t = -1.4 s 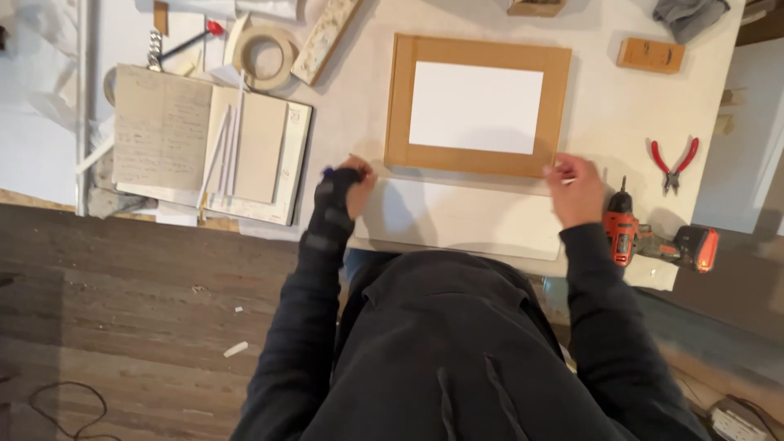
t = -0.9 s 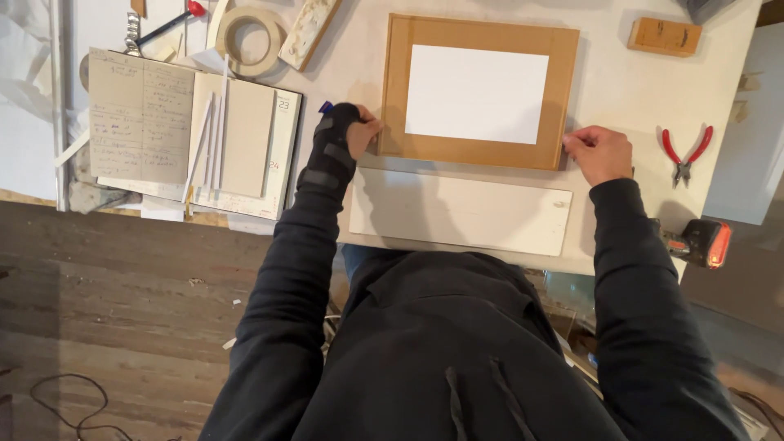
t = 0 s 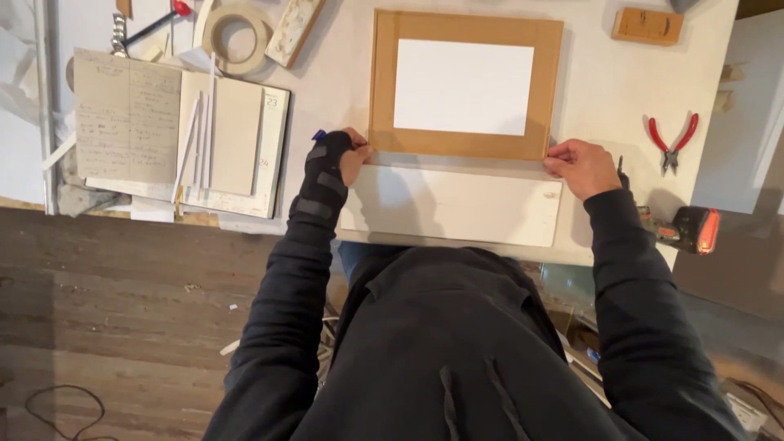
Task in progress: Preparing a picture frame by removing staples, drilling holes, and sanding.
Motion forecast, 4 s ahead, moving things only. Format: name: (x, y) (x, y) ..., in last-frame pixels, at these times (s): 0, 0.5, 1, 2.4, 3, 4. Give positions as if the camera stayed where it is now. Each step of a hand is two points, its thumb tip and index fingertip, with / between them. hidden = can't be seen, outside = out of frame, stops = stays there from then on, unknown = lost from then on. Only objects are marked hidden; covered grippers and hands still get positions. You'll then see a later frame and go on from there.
thin clear plastic strip: (458, 156) (454, 151) (456, 154) (401, 152) stops
left hand: (373, 144)/(362, 146) (391, 147)/(360, 136) (382, 147)/(358, 145) (376, 181)/(365, 165) (364, 178)/(360, 156) (365, 176)/(366, 148)
right hand: (546, 157)/(551, 154) (528, 157)/(549, 154) (538, 158)/(549, 155) (379, 133)/(391, 128) (386, 137)/(394, 130) (387, 143)/(401, 131)

